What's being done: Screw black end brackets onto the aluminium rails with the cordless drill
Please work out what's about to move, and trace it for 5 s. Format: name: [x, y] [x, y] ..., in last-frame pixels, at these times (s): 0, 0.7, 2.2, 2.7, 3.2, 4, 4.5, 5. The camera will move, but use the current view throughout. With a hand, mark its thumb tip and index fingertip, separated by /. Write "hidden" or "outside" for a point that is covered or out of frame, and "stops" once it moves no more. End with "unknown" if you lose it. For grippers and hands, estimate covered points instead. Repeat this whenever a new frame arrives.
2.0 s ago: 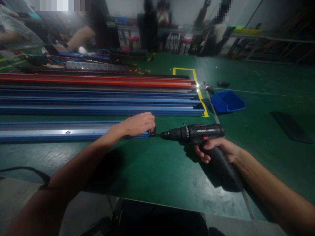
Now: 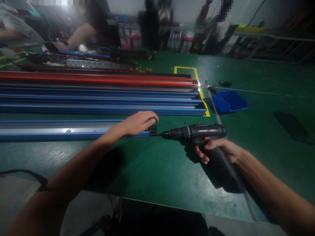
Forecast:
left hand: [156, 120]/[158, 122] [154, 118]/[156, 121] [155, 117]/[158, 119] [152, 133]/[155, 120] [148, 133]/[150, 122] [149, 124]/[150, 123] [149, 123]/[148, 123] [149, 122]/[149, 122]

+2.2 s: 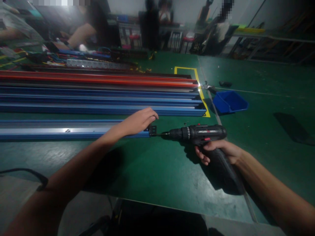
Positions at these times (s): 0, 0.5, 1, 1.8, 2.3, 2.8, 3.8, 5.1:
black cordless drill: [204, 134] [203, 134] [203, 135] [204, 135] [204, 135] [204, 135] [246, 118] [231, 126]
left hand: [155, 118]/[158, 119] [152, 133]/[155, 121] [148, 133]/[150, 123] [149, 124]/[150, 123] [149, 124]/[148, 124] [149, 122]/[148, 122] [166, 125]/[166, 123] unknown
right hand: [205, 149]/[198, 151] [205, 148]/[198, 151] [205, 148]/[198, 151] [205, 149]/[199, 151] [205, 150]/[199, 152] [205, 148]/[197, 152] [246, 131]/[234, 127] [233, 140]/[217, 138]

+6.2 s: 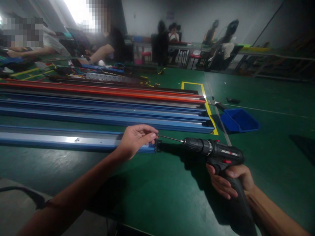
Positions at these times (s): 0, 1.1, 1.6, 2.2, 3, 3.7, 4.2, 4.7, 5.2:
black cordless drill: [221, 156] [220, 155] [223, 156] [229, 150] [231, 148] [226, 150] [225, 152] [225, 152] [222, 152]
blue aluminium rail with black end bracket: [77, 140] [77, 140] [77, 140] [77, 140] [78, 147] stops
left hand: [156, 136]/[156, 133] [157, 141]/[158, 138] [158, 144]/[160, 132] [155, 157]/[159, 137] [160, 163]/[161, 145] [160, 161]/[159, 145] stops
right hand: [228, 172]/[212, 171] [225, 173]/[211, 171] [225, 173]/[210, 171] [230, 163]/[216, 161] [231, 161]/[217, 159] [227, 165]/[215, 163] [227, 169]/[214, 166] [228, 169]/[214, 167] [224, 169]/[211, 167]

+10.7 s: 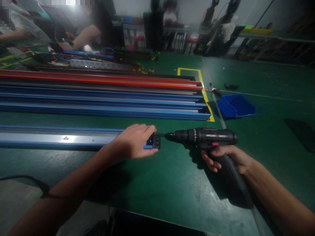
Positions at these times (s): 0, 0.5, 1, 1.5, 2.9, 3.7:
black cordless drill: [214, 139] [215, 140] [216, 140] [216, 141] [228, 135] [284, 178]
blue aluminium rail with black end bracket: [66, 138] [64, 139] [63, 141] [63, 141] [55, 144] [46, 142]
left hand: [156, 149]/[153, 135] [156, 149]/[156, 131] [157, 150]/[157, 130] [157, 150]/[157, 130] [157, 149]/[159, 134] [154, 154]/[157, 123]
right hand: [213, 154]/[207, 157] [214, 154]/[202, 156] [216, 157]/[201, 155] [216, 156]/[203, 155] [227, 148]/[214, 148] [287, 201]/[286, 192]

